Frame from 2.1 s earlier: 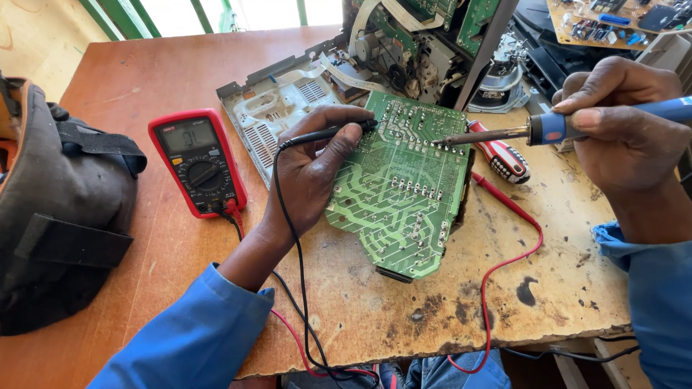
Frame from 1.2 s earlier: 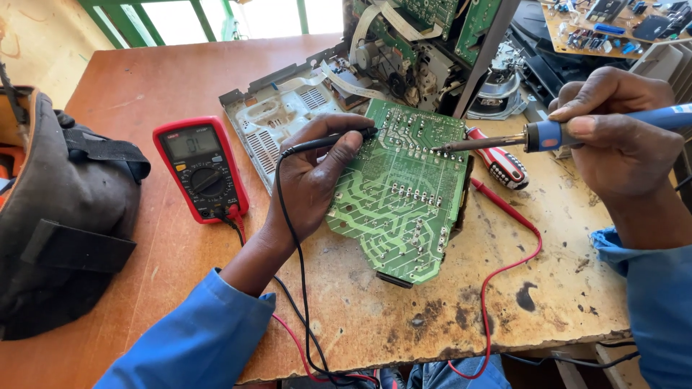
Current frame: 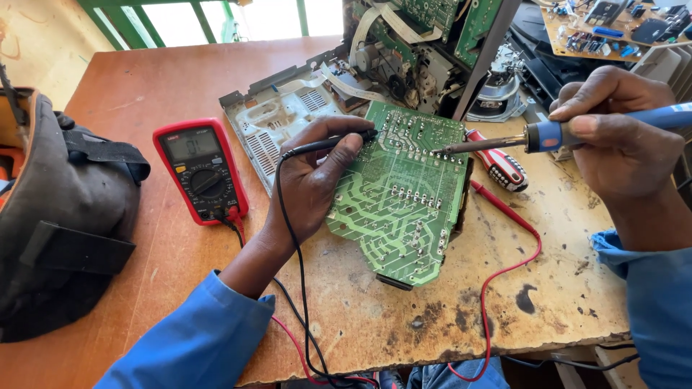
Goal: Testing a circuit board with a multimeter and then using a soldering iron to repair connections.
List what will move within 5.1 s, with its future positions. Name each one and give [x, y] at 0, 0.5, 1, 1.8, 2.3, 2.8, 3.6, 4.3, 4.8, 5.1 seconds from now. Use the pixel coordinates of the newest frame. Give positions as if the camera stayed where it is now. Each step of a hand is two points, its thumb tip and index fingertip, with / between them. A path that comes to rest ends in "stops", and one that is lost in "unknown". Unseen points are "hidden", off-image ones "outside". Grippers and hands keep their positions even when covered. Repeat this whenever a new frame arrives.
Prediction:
blue soldering iron: [548, 136] [541, 133] [539, 139] [538, 141] [538, 143] [538, 142] [537, 142] [538, 144] [547, 131] [533, 136]
right hand: [583, 121]/[564, 114] [573, 116]/[551, 105] [569, 130]/[556, 117] [563, 131]/[553, 124] [564, 131]/[552, 124] [563, 133]/[553, 126] [562, 133]/[549, 125] [562, 135]/[550, 128] [577, 124]/[562, 113] [561, 122]/[550, 116]

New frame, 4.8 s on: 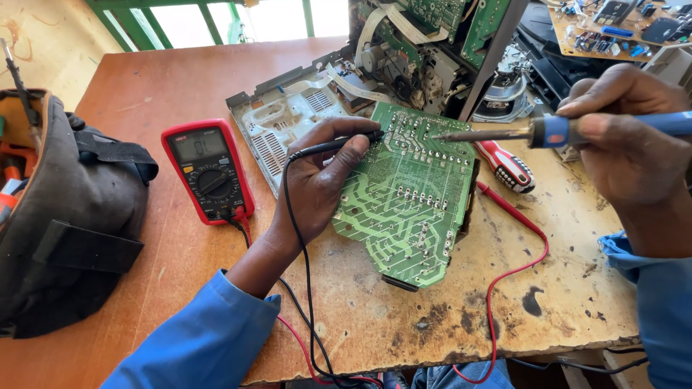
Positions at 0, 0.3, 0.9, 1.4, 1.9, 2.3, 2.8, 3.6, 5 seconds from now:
blue soldering iron: [555, 132] [540, 136] [539, 136] [537, 136] [538, 138] [538, 140] [539, 141] [542, 140] [532, 137]
right hand: [586, 125]/[570, 113] [569, 123]/[558, 116] [564, 121]/[554, 120] [565, 123]/[555, 120] [567, 127]/[555, 121] [564, 130]/[553, 128] [567, 130]/[551, 124] [572, 128]/[557, 118] [559, 126]/[551, 125]

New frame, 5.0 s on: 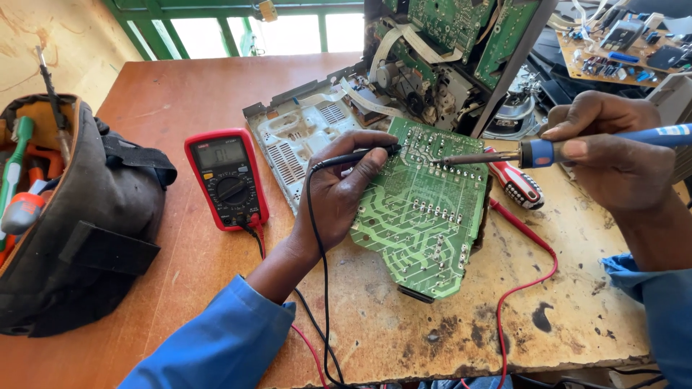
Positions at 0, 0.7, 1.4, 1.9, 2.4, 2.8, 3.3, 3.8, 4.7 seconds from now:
right hand: [569, 144]/[560, 143] [568, 148]/[560, 144] [569, 147]/[560, 144] [566, 148]/[556, 143] [568, 139]/[549, 127] [559, 140]/[544, 133] [559, 143]/[546, 136] stops

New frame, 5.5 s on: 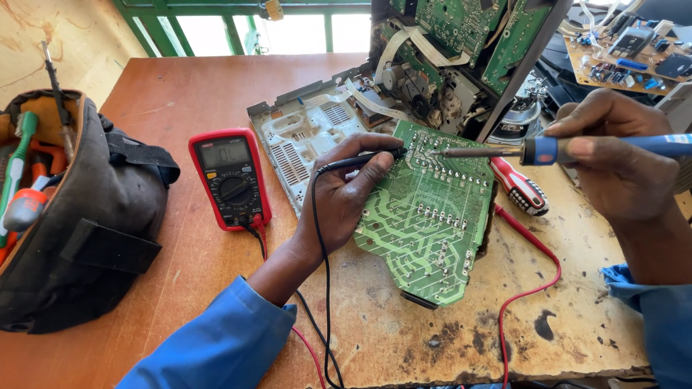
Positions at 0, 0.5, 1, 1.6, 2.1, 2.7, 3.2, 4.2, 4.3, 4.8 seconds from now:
blue soldering iron: [545, 150] [532, 153] [533, 155] [532, 156] [532, 156] [532, 157] [548, 139] [532, 148] [533, 148] [525, 149]
right hand: [575, 144]/[554, 134] [560, 143]/[541, 135] [561, 151]/[545, 140] [560, 151]/[545, 140] [561, 153]/[547, 140] [560, 154]/[543, 142] [578, 134]/[556, 126] [560, 138]/[541, 130] [562, 138]/[541, 128] [553, 139]/[535, 131]

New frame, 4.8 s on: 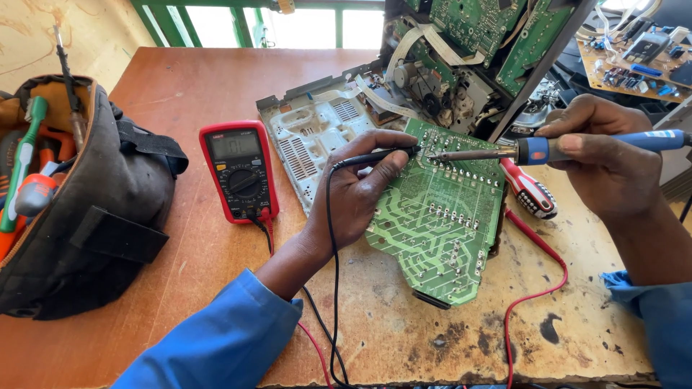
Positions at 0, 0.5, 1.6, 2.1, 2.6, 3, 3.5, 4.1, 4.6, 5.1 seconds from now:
blue soldering iron: [537, 150] [538, 153] [538, 154] [538, 154] [538, 155] [537, 155] [555, 139] [607, 145] [626, 216] [608, 223]
black multimeter probe: [374, 157] [373, 157] [373, 158] [373, 156] [373, 157] [372, 157] [373, 156] [373, 154] [374, 153] [377, 179]
left hand: [405, 156]/[417, 146] [404, 154]/[416, 146] [404, 156]/[416, 145] [404, 155]/[417, 144] [404, 155]/[417, 145] [404, 155]/[416, 145] [405, 154]/[417, 145] [407, 152]/[416, 143] [411, 147]/[426, 141] [413, 171]/[430, 168]
right hand: [567, 141]/[548, 132] [566, 147]/[551, 140] [567, 149]/[551, 138] [566, 150]/[552, 140] [567, 150]/[551, 140] [566, 150]/[551, 140] [587, 133]/[570, 118] [619, 147]/[611, 127] [659, 213]/[635, 200] [643, 222]/[624, 218]

